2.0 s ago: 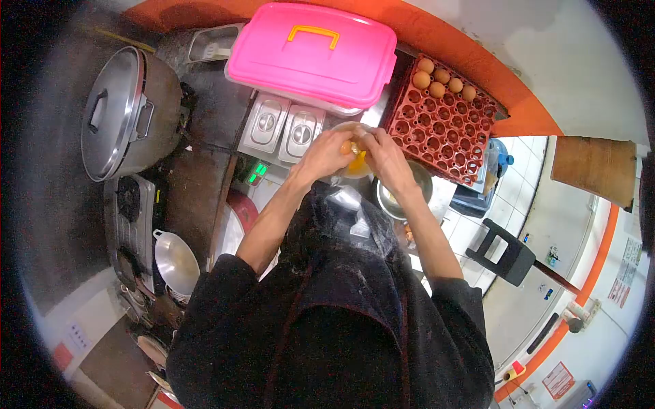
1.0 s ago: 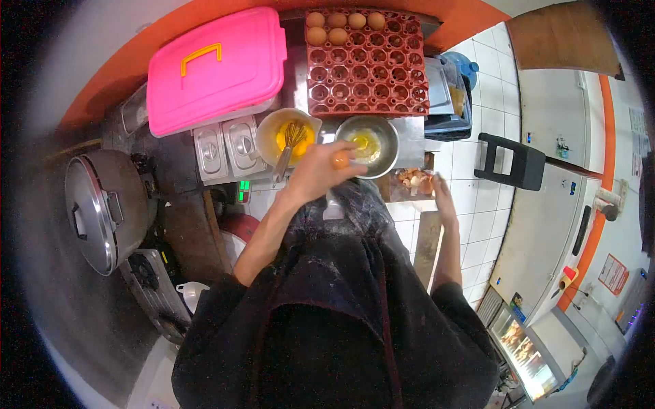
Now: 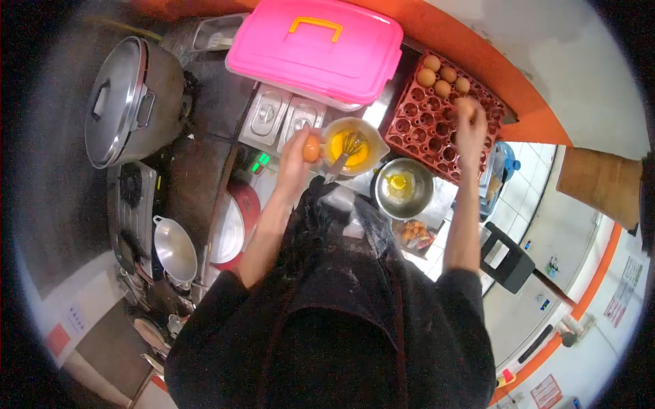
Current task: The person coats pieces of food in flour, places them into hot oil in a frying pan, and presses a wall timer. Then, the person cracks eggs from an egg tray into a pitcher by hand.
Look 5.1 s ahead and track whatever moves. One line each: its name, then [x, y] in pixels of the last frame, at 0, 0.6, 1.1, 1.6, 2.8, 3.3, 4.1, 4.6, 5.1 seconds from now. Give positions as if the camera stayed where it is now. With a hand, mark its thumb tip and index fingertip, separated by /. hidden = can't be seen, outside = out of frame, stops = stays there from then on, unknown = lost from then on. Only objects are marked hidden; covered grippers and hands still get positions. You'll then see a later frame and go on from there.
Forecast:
brown egg: [311, 149] [348, 150] [346, 143] [336, 139] [350, 150] [306, 153] [349, 148] [345, 143] [337, 141]
brown egg: [465, 106] [372, 142] [368, 145] [353, 141] hidden hidden hidden hidden hidden
brown egg: [463, 85] [463, 85] [463, 85] [463, 85] [463, 85] [464, 85] [364, 148] [368, 148] [355, 143]
left hand: [303, 129]/[319, 133] [342, 125]/[354, 124] [362, 150]/[361, 134] [346, 149]/[351, 135] [373, 149]/[370, 146] [306, 130]/[316, 134] [342, 127]/[358, 130] [363, 154]/[364, 140] [350, 152]/[353, 134]
right hand: [461, 104]/[465, 100] [383, 139]/[377, 132] [366, 152]/[367, 135] [361, 146]/[360, 130] [465, 116]/[480, 101] [462, 86]/[466, 72] [358, 153]/[369, 131] [375, 150]/[373, 139] [366, 157]/[363, 135]

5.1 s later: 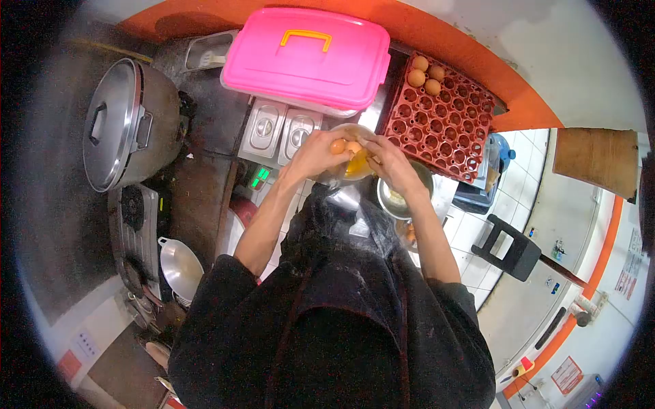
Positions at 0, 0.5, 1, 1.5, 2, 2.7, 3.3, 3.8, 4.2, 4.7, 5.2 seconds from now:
brown egg: [338, 146] [386, 169] [343, 137] [319, 145] [337, 145] [344, 145] [350, 145] [347, 155] [347, 161] [370, 171] hidden
brown egg: [355, 147] [395, 182] hidden hidden hidden hidden hidden hidden hidden hidden hidden
brown egg: [433, 87] [433, 87] [433, 87] [433, 87] [434, 86] [358, 145] [368, 155] [362, 171] [357, 178] [382, 189] [453, 260]
left hand: [352, 156]/[352, 139] [401, 185]/[403, 159] [364, 138]/[358, 132] [317, 123]/[325, 128] [337, 124]/[347, 131] [338, 130]/[353, 128] [345, 125]/[349, 125] [351, 138]/[353, 153] [349, 136]/[332, 149] [377, 153]/[368, 155] [466, 225]/[458, 210]
right hand: [367, 159]/[362, 138] [403, 176]/[394, 168] [478, 196]/[482, 190] [427, 94]/[436, 80] [430, 89]/[440, 74] [350, 152]/[362, 131] [353, 157]/[358, 138] [358, 152]/[350, 158] [357, 158]/[347, 160] [374, 187]/[372, 183] [448, 254]/[456, 251]

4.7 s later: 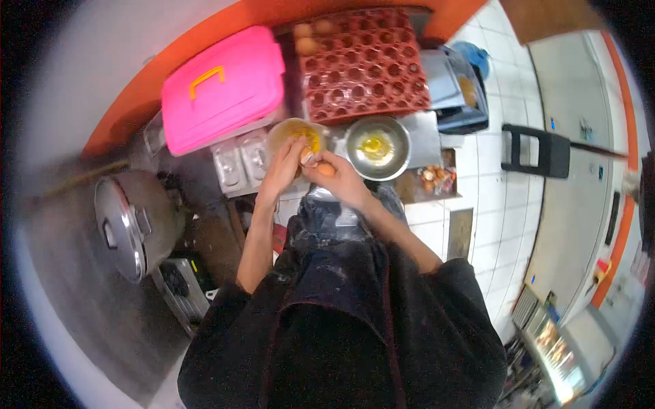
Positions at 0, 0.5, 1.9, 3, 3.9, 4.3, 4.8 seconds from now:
brown egg: [325, 169] [463, 196] [291, 149] [300, 136] [467, 201] [447, 203] [390, 147]
brown egg: [306, 46] [306, 46] [294, 149] [275, 147] hidden hidden hidden
brown egg: [303, 31] [303, 31] [303, 31] [303, 31] [303, 31] [304, 31] [264, 79]
left hand: [301, 139]/[302, 143] [443, 156]/[430, 143] [270, 142]/[289, 133] [272, 161]/[269, 137] [381, 124]/[379, 111] [311, 38]/[304, 22] [249, 88]/[256, 68]
right hand: [309, 173]/[311, 169] [452, 193]/[462, 185] [286, 151]/[282, 125] [290, 149]/[280, 131] [454, 199]/[462, 184] [437, 197]/[443, 184] [402, 134]/[391, 129]

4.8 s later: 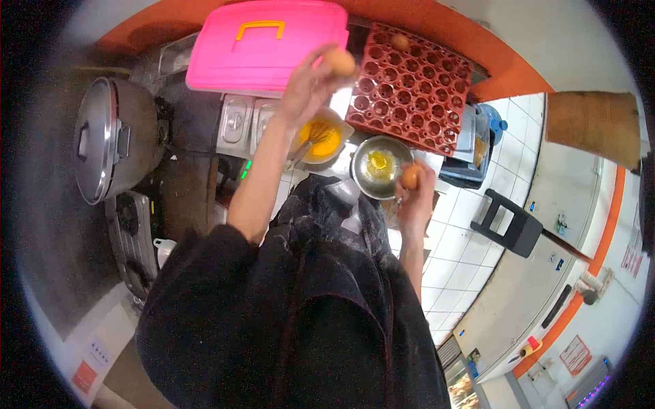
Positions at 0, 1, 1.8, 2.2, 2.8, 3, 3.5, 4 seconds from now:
brown egg: [410, 177] [323, 125] [323, 131] [362, 140] [459, 254] [444, 244] [436, 188] [325, 126]
brown egg: [340, 62] [303, 127] [302, 135] [330, 133] hidden hidden hidden hidden
brown egg: [400, 42] [400, 42] [400, 42] [400, 42] [400, 42] [401, 42] [399, 57] [309, 119]
left hand: [327, 63]/[338, 47] [299, 133]/[305, 114] [301, 145]/[311, 115] [326, 143]/[329, 121] [420, 82]/[415, 61] [402, 52]/[398, 32] [401, 64]/[403, 45] [309, 128]/[309, 106]
right hand: [430, 172]/[419, 163] [308, 130]/[311, 104] [315, 137]/[316, 122] [349, 138]/[353, 131] [457, 244]/[459, 238] [442, 236]/[443, 230] [445, 181]/[443, 168] [315, 130]/[329, 103]

